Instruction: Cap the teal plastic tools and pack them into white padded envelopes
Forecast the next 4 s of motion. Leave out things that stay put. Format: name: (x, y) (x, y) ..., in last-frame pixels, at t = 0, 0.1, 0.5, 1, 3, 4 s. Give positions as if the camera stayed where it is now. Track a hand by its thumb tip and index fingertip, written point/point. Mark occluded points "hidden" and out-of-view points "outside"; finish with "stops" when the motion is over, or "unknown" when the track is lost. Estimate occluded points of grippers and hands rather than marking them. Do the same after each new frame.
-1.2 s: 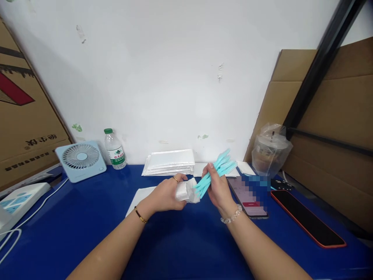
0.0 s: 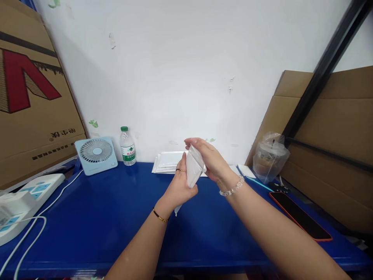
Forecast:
white padded envelope: (191, 173) (190, 170) (192, 177) (182, 150) hidden hidden
left hand: (196, 184)/(186, 153) (190, 181)/(187, 156) (189, 183)/(196, 181) (163, 162)/(149, 157) (209, 173)/(209, 164) (205, 177)/(211, 161)
right hand: (194, 139)/(187, 142) (204, 137)/(193, 136) (200, 177)/(195, 169) (197, 145)/(198, 151) unknown

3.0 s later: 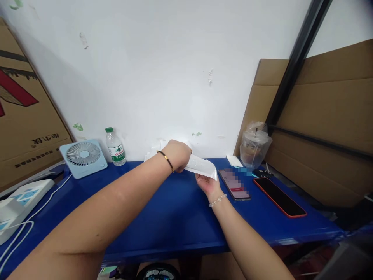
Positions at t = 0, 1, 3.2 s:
white padded envelope: (195, 164) (191, 161) (126, 181)
left hand: (191, 166)/(189, 157) (182, 169)/(189, 155) (111, 193)/(120, 177)

